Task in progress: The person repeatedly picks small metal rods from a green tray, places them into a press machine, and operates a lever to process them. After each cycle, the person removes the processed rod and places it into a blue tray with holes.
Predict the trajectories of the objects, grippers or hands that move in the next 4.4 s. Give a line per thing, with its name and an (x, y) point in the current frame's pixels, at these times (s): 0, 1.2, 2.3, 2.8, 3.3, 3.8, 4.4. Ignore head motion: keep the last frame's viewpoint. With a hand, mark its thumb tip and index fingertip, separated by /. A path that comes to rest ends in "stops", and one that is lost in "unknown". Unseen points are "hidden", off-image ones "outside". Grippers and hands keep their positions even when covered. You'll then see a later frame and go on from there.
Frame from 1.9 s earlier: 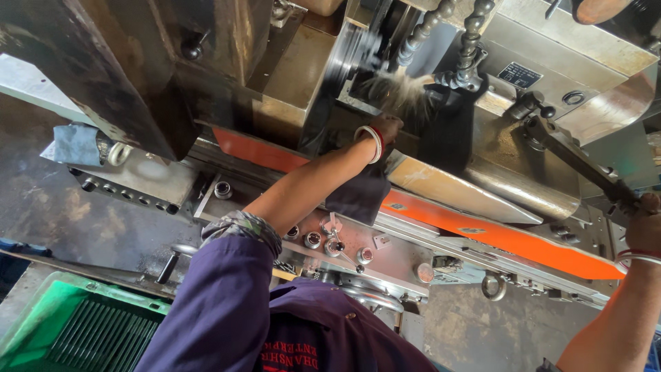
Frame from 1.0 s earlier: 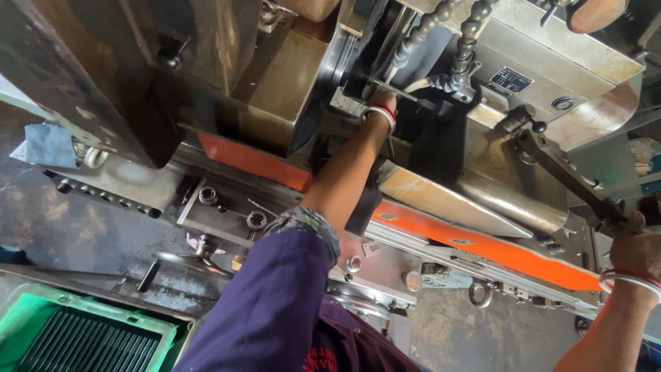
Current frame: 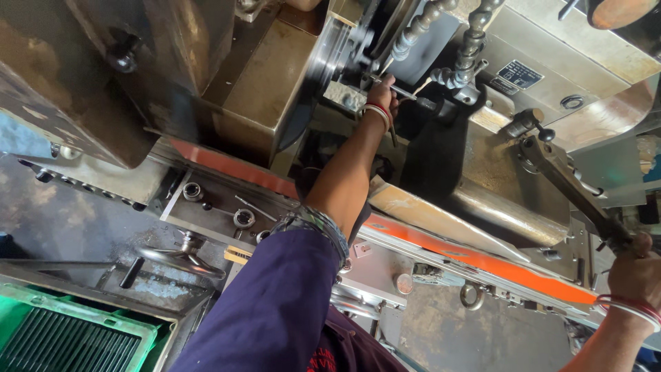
long dark metal lever: (576, 193) hidden (576, 195) (574, 198) (558, 188) hidden hidden
small steel rod: (399, 91) (363, 94) (378, 96) (377, 94) hidden hidden (35, 267)
small steel rod: (393, 131) hidden (394, 90) (395, 88) (390, 87) (390, 87) hidden
metal drive clamp: (372, 79) (348, 87) (349, 97) (349, 97) (293, 102) (182, 113) (21, 267)
left hand: (395, 62)/(396, 80) (369, 72)/(372, 81) (368, 69)/(370, 66) (365, 65)/(366, 61) (391, 70)/(397, 57) (193, 125)/(180, 101) (10, 251)/(33, 267)

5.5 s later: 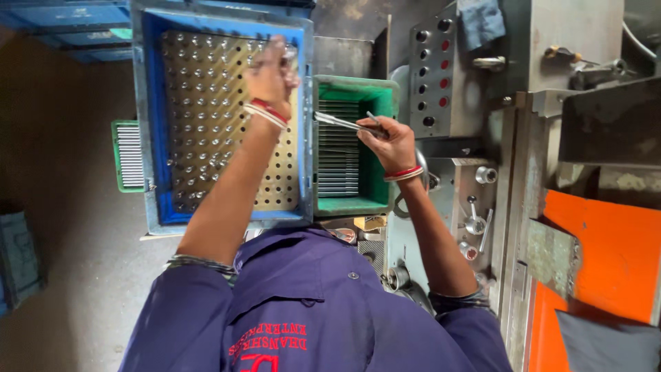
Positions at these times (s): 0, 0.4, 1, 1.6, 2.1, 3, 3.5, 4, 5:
small steel rod: (343, 123) (330, 136) hidden hidden hidden hidden hidden hidden hidden
small steel rod: hidden hidden hidden (324, 125) (373, 164) (335, 204) (378, 220) (379, 231) (414, 182)
metal drive clamp: (287, 62) (210, 102) (251, 98) (292, 94) (360, 139) (378, 178) (381, 193) (386, 208) hidden
small metal key: (373, 119) (355, 132) (331, 150) (358, 140) (370, 164) (397, 216) (388, 230) (379, 243) hidden
left hand: (282, 36)/(286, 57) (199, 71)/(205, 93) (268, 76)/(261, 79) (311, 101)/(299, 109) (366, 119)/(367, 133) (401, 184)/(384, 197) (403, 198)/(388, 207) (410, 221)/(402, 226) (471, 168)/(467, 170)
right hand: (356, 130)/(356, 120) (325, 137)/(324, 135) (326, 146)/(324, 142) (348, 153)/(352, 145) (388, 188)/(392, 196) (392, 230)/(398, 222) (376, 240)/(387, 247) (372, 248)/(379, 272) outside

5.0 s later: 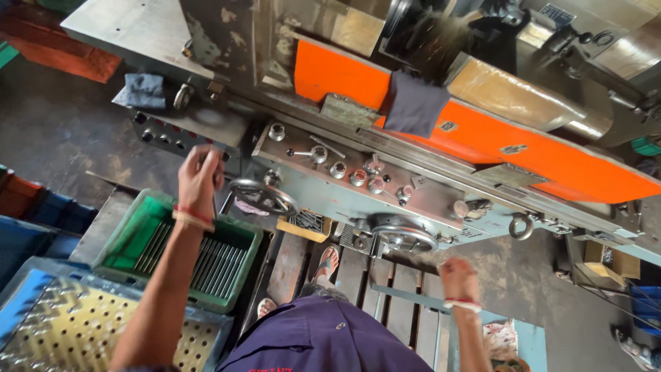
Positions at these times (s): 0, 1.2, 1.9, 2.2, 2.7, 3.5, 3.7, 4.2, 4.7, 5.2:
small steel rod: hidden hidden hidden (456, 20) (457, 23) (456, 23) (454, 22) (425, 30) (431, 29) (438, 28)
small steel rod: (213, 202) hidden hidden (448, 75) (452, 60) (448, 59) (447, 58) (458, 55) (453, 38) (448, 21)
metal drive clamp: hidden hidden hidden (426, 10) (432, 11) (432, 12) (429, 12) (417, 26) stops
left hand: (215, 151)/(219, 154) (450, 20)/(448, 25) (457, 33)/(454, 40) (460, 12)/(461, 25) outside/(456, 13) outside/(452, 10) outside/(453, 7) (439, 3)/(443, 15) (428, 9)/(427, 21) (429, 8)/(428, 10)
right hand: (445, 264)/(446, 262) outside outside outside outside outside outside outside outside outside

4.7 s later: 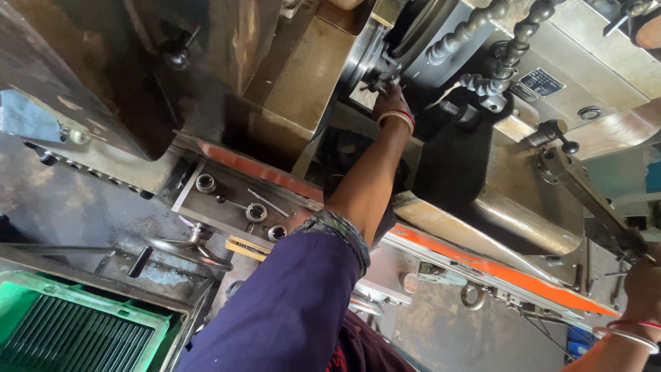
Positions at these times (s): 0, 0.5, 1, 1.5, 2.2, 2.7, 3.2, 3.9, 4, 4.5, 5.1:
small steel rod: (397, 96) (404, 96) (403, 98) (402, 97) (404, 98) (403, 99) (421, 97) (98, 243) (51, 264) outside outside
small steel rod: (420, 112) (416, 91) (420, 91) (419, 90) (419, 92) (420, 93) hidden hidden hidden hidden hidden
metal drive clamp: (376, 91) (375, 90) (372, 95) (373, 98) (374, 96) (373, 95) (416, 86) (41, 255) (26, 268) outside outside
small metal key: hidden hidden hidden hidden hidden hidden hidden hidden (54, 286) outside hidden
left hand: (394, 73)/(393, 84) (396, 72)/(395, 71) (395, 70)/(398, 70) (393, 71)/(395, 69) (393, 69)/(393, 64) (394, 70)/(398, 68) (440, 115)/(436, 81) (40, 237)/(61, 249) (23, 249)/(48, 264) outside outside
right hand: (642, 251)/(637, 267) (630, 271)/(625, 289) (644, 262)/(643, 281) (635, 273)/(629, 294) (637, 279)/(642, 296) (635, 271)/outside (313, 271)/(316, 250) (98, 272)/(112, 267) (51, 279)/(68, 290) (3, 302)/(24, 322) outside

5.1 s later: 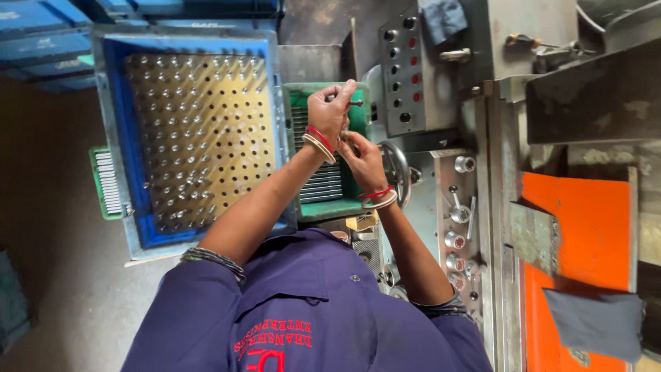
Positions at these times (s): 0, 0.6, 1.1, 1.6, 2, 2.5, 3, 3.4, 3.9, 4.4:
small steel rod: (344, 126) (308, 131) hidden hidden hidden hidden hidden hidden hidden hidden
small steel rod: hidden hidden hidden (249, 73) (318, 151) (355, 191) (370, 211) (310, 228) (309, 233) (353, 222)
metal drive clamp: (336, 99) (189, 123) (226, 126) (261, 130) (289, 133) (352, 158) (360, 181) (360, 202) (364, 208) hidden
small metal key: hidden hidden (308, 143) (340, 152) hidden hidden hidden (368, 230) (370, 230) hidden
left hand: (351, 74)/(349, 94) (185, 93)/(193, 112) (248, 99)/(232, 107) (262, 78)/(244, 79) (293, 106)/(288, 137) (357, 145)/(362, 158) (384, 185)/(374, 190) (376, 202)/(364, 212) (380, 208)/(368, 219) (393, 168)/(392, 174)
right hand: (343, 140)/(342, 133) (296, 133)/(298, 133) (299, 137)/(298, 132) (333, 156)/(337, 150) (334, 172)/(336, 180) (357, 219)/(365, 223) (379, 241)/(380, 234) (370, 242)/(377, 234) (370, 245)/(367, 249) (410, 247)/(399, 268)

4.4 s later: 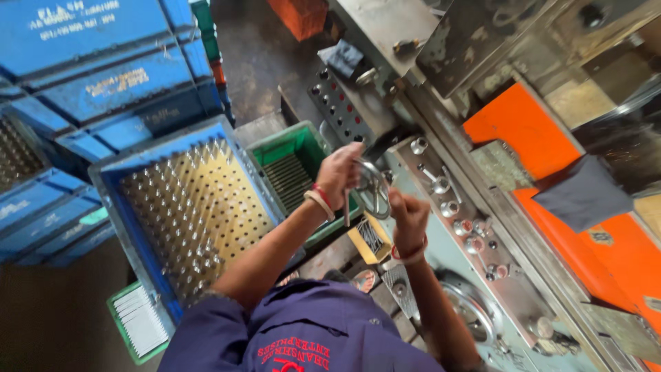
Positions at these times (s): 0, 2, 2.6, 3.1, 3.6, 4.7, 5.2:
small steel rod: (347, 207) hidden hidden (626, 190) (629, 185) stops
left hand: (354, 148)/(356, 154) outside/(651, 143) (650, 177)/(644, 179) outside outside/(660, 147) (659, 121)/outside outside/(648, 125)
right hand: (396, 194)/(400, 219) outside outside outside outside outside outside

